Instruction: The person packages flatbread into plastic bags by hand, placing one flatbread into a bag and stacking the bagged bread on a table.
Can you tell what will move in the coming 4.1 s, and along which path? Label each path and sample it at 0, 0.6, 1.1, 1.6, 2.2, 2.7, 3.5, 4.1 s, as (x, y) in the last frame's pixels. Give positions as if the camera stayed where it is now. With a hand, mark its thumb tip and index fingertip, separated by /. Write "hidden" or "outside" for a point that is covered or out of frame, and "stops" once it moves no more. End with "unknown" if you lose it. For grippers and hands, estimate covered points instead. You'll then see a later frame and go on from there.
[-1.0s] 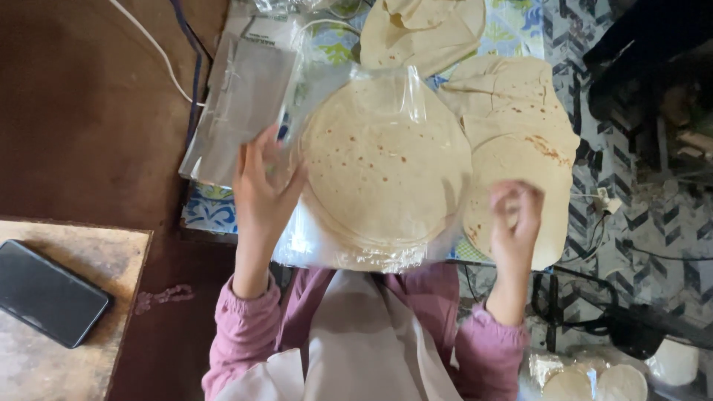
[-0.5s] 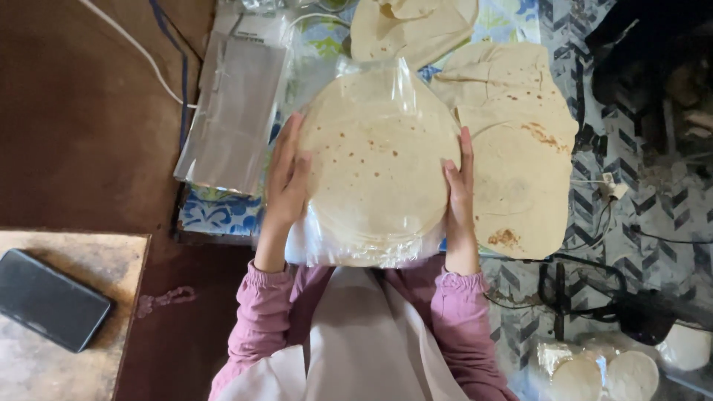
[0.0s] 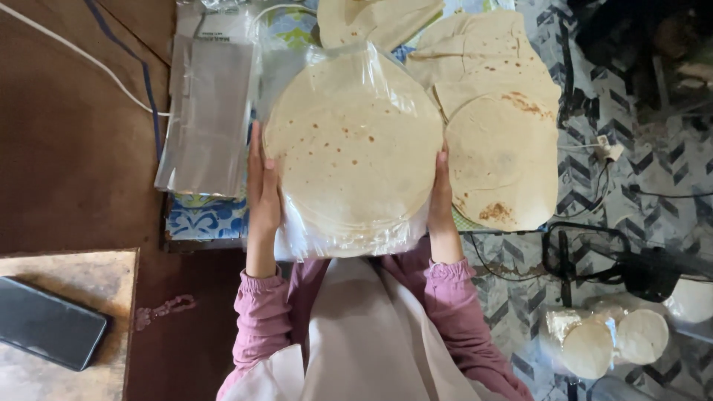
loose flatbread with brown scorch marks: (501, 159) (501, 159) (501, 159) (501, 159) (501, 159) (501, 159) (489, 158) (490, 147)
left hand: (271, 159)/(256, 126) (275, 162)/(253, 123) (255, 169)/(250, 127) (327, 139)/(296, 93) (298, 139)/(259, 106) (254, 143)/(245, 119) (230, 168)/(237, 161) (238, 165)/(243, 156)
right hand: (445, 154)/(434, 131) (442, 153)/(439, 126) (435, 145)/(436, 115) (373, 129)/(390, 84) (373, 141)/(391, 89) (444, 173)/(436, 158) (529, 114)/(537, 112) (499, 168)/(501, 160)

